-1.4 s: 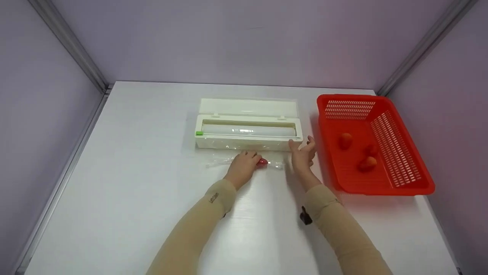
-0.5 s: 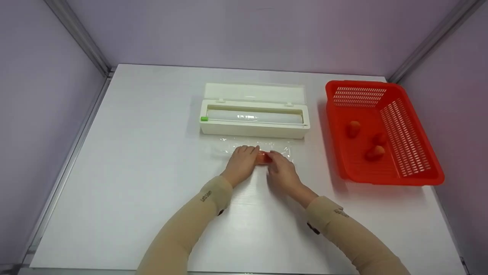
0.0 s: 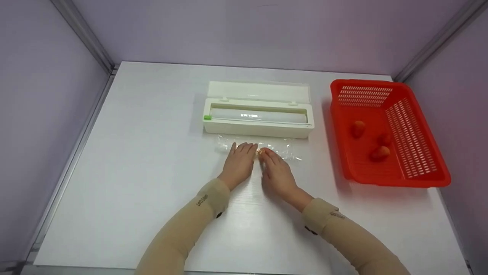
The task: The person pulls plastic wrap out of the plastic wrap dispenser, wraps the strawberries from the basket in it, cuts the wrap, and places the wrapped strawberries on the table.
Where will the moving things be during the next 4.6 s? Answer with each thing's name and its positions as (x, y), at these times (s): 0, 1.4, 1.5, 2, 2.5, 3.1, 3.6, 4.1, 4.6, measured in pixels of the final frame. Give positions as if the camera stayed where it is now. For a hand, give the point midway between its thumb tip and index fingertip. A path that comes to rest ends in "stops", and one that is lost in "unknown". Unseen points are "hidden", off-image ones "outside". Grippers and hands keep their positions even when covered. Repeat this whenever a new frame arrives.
red strawberry: (260, 154) (258, 167) (255, 173) (247, 192) (231, 187) (174, 179) (160, 153) (157, 141) (159, 138)
left hand: (255, 150) (260, 168) (261, 172) (250, 186) (234, 181) (170, 167) (155, 143) (154, 135) (159, 134)
right hand: (264, 159) (259, 165) (258, 170) (248, 184) (233, 183) (180, 176) (163, 150) (164, 143) (164, 141)

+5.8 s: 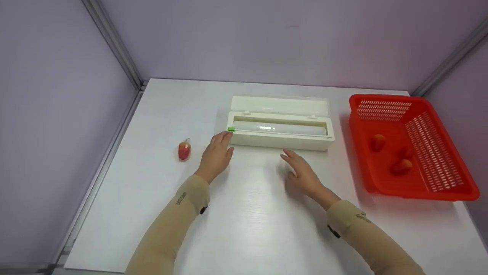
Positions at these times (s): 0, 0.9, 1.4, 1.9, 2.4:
clear plastic wrap sheet: hidden hidden (279, 130) (280, 126) (283, 120)
left hand: (233, 139) (250, 127) (249, 126) (246, 121) (248, 112)
right hand: (285, 161) (311, 129) (313, 126) (314, 122) (319, 116)

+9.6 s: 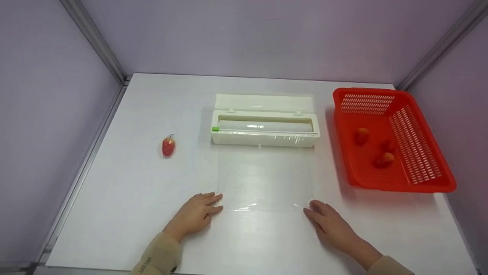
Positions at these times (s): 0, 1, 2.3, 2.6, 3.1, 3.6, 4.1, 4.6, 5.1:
red strawberry: (384, 159) (384, 159) (384, 159) (384, 159) (380, 159) (377, 159) (368, 141) (328, 136) (290, 152)
left hand: (219, 208) (237, 190) (255, 199) (256, 198) (256, 199) (256, 198) (256, 199) (256, 203) (254, 199)
right hand: (307, 215) (310, 215) (394, 128) (381, 148) unknown

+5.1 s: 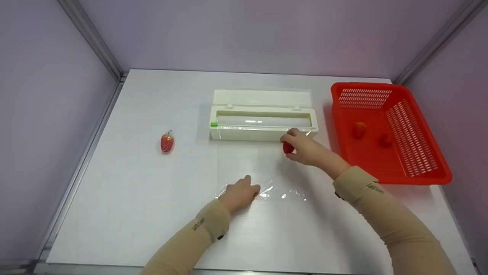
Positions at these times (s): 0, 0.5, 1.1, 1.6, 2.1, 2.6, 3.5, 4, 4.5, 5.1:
red strawberry: (289, 146) (267, 170) (261, 176) (261, 179) (262, 179) (262, 174) (262, 169) (262, 165) (266, 165) (267, 164)
clear plastic wrap sheet: (264, 168) (263, 167) (263, 167) (262, 166) (263, 161) (261, 158) (260, 155) (262, 152) stops
left hand: (254, 194) (255, 193) (257, 191) (256, 184) (251, 185) (229, 175) (219, 160) (260, 164) (265, 165) (267, 165)
right hand: (283, 149) (264, 170) (262, 174) (257, 183) (260, 177) (260, 173) (263, 165) (265, 162) (285, 175) (299, 156)

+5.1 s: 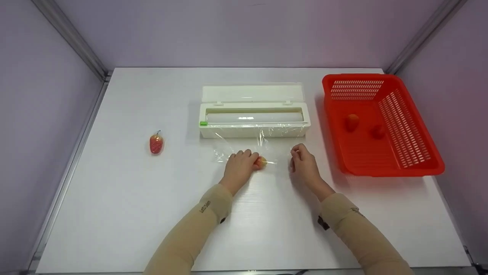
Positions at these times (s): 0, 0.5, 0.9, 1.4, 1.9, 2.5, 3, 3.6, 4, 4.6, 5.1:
red strawberry: (259, 162) (260, 161) (258, 160) (259, 160) (258, 160) (256, 159) (253, 159) (254, 155) (254, 151) stops
left hand: (260, 162) (260, 159) (259, 157) (258, 156) (260, 157) (257, 154) (237, 156) (221, 156) (216, 148) (254, 147) (257, 147)
right hand: (291, 152) (295, 155) (285, 157) (293, 152) (293, 147) (258, 156) (257, 159) (258, 154) (257, 148) (258, 145) (285, 152)

